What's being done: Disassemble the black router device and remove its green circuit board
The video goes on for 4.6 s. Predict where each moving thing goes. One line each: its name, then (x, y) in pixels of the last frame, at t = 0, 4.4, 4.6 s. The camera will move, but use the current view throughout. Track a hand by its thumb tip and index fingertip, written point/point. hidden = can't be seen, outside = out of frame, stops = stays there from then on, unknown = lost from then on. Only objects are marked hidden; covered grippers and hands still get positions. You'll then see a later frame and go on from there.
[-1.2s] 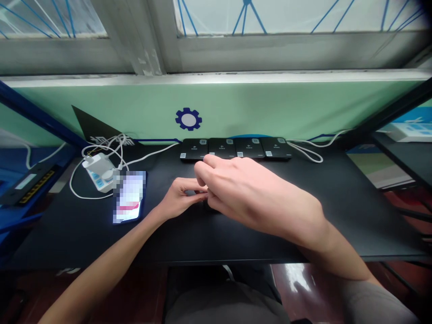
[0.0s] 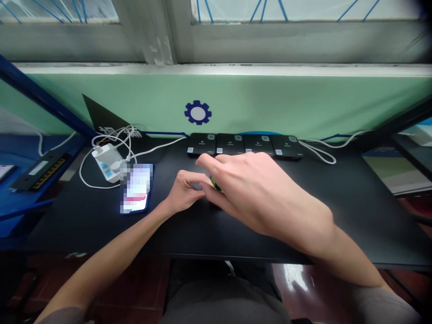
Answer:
right hand: (211, 185)/(216, 184) (219, 182)/(218, 186) (216, 188)/(208, 185)

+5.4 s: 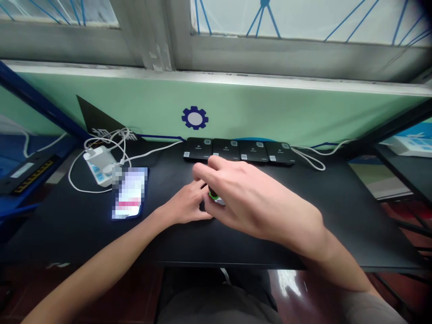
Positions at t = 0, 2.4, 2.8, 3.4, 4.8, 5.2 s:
right hand: (207, 193)/(205, 191) (206, 176)/(216, 178) (199, 189)/(210, 183) (223, 190)/(216, 190) (207, 190)/(204, 192) (204, 186)/(211, 188)

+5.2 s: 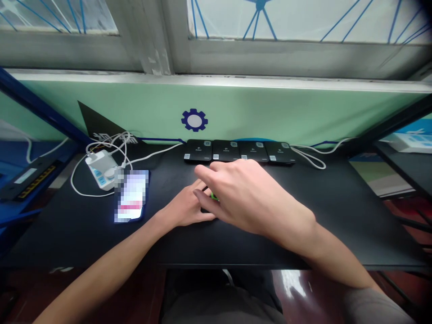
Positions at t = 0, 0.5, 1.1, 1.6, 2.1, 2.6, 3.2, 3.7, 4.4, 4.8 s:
black router with white label: (205, 209) (207, 205) (216, 204) (224, 196) stops
green and black screwdriver: (214, 195) (218, 199) (220, 196) (247, 171) (253, 178) (264, 161) (231, 180) (233, 195) (248, 172) (256, 168)
left hand: (219, 212)/(224, 192) (217, 210)/(224, 189) (221, 214)/(223, 187) (222, 217)/(224, 180) (221, 196)/(218, 191) (217, 192)/(215, 192) (210, 188)/(208, 206) (211, 194)/(208, 213) (214, 196)/(215, 202) (223, 208)/(219, 179)
right hand: (206, 187)/(213, 189) (212, 193)/(211, 193) (218, 201)/(214, 202) (246, 171)/(242, 167) (259, 172)/(256, 169) (278, 156)/(273, 153) (219, 188)/(216, 188) (214, 200)/(212, 196) (236, 173)/(236, 173) (254, 173)/(254, 174)

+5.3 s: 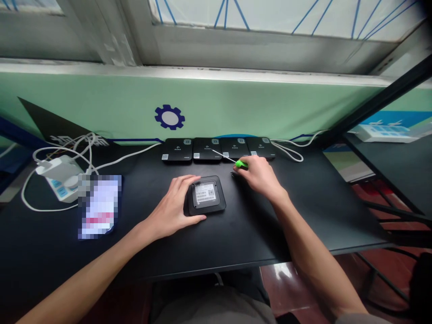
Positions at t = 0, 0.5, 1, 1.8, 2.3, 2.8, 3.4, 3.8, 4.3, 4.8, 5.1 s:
black router with white label: (206, 195) (206, 195) (206, 194) (205, 195) (206, 194) (206, 195) (205, 194) (206, 193) (203, 194) (196, 197) (191, 209)
green and black screwdriver: (239, 164) (239, 164) (239, 164) (235, 165) (235, 167) (236, 165) (229, 165) (226, 171) (228, 171) (229, 169) (219, 180)
left hand: (204, 216)/(202, 179) (205, 217)/(203, 179) (205, 217)/(204, 180) (205, 217)/(204, 181) (204, 217)/(205, 181) (205, 216)/(204, 181) (202, 214)/(202, 180) (205, 215)/(199, 176) (181, 186)/(208, 183) (171, 173)/(204, 173) (170, 175)/(214, 195)
right hand: (236, 168)/(237, 171) (237, 169)/(238, 171) (237, 169)/(238, 171) (235, 171)/(232, 171) (235, 173)/(232, 174) (237, 171)/(233, 171) (219, 169)/(216, 169) (210, 178)/(211, 177) (210, 177)/(211, 174) (217, 168)/(203, 172) (205, 186)/(202, 192)

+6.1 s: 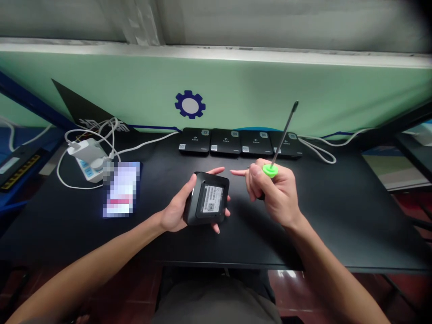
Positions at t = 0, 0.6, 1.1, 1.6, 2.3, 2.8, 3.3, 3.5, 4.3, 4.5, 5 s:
black router with white label: (208, 199) (208, 202) (209, 201) (212, 210) (211, 210) (198, 195) (208, 200) (212, 203) (211, 188) stops
green and black screwdriver: (271, 168) (247, 178) (246, 180) (236, 193) (241, 187) (247, 175) (249, 158) (253, 164) (266, 174) (267, 175) (265, 180)
left hand: (196, 171)/(223, 169) (200, 177)/(224, 171) (200, 175)/(225, 172) (208, 190)/(224, 175) (206, 189)/(224, 176) (182, 167)/(215, 158) (211, 184)/(221, 172) (216, 187)/(216, 180) (216, 204)/(210, 167) stops
right hand: (252, 166)/(259, 192) (233, 179)/(243, 197) (231, 181)/(245, 198) (223, 196)/(240, 206) (227, 192)/(238, 203) (244, 178)/(240, 177) (250, 165)/(256, 157) (251, 165)/(253, 157) (268, 157)/(269, 167) (268, 159)/(269, 168) (267, 162)/(268, 172)

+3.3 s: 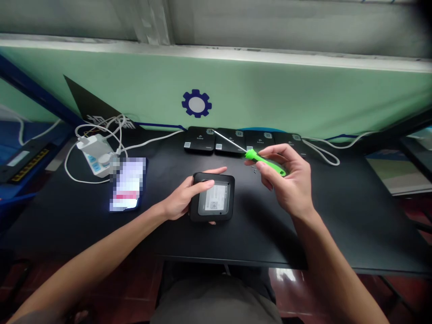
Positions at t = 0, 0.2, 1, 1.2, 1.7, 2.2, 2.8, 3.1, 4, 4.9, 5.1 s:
black router with white label: (213, 197) (216, 200) (216, 186) (217, 185) (217, 185) (217, 185) (216, 184) (215, 183) (217, 185) (211, 177) (213, 180)
green and black screwdriver: (255, 157) (258, 162) (272, 172) (273, 173) (272, 178) (271, 177) (262, 170) (262, 161) (283, 164) (251, 184) (252, 183)
left hand: (216, 181)/(226, 170) (221, 185)/(220, 178) (220, 202)/(215, 165) (220, 201)/(215, 164) (221, 201)/(215, 165) (220, 200)/(214, 165) (220, 200)/(214, 165) (220, 200)/(213, 165) (221, 201)/(214, 165) (217, 190)/(195, 154) (190, 161)/(220, 168)
right hand: (256, 163)/(262, 156) (257, 163)/(259, 156) (275, 155)/(275, 165) (274, 157)/(275, 166) (274, 160)/(274, 170) (271, 162)/(272, 170) (242, 167)/(252, 173) (253, 147)/(259, 159) (286, 135)/(285, 149) (229, 176)/(234, 174) (233, 174)/(237, 176)

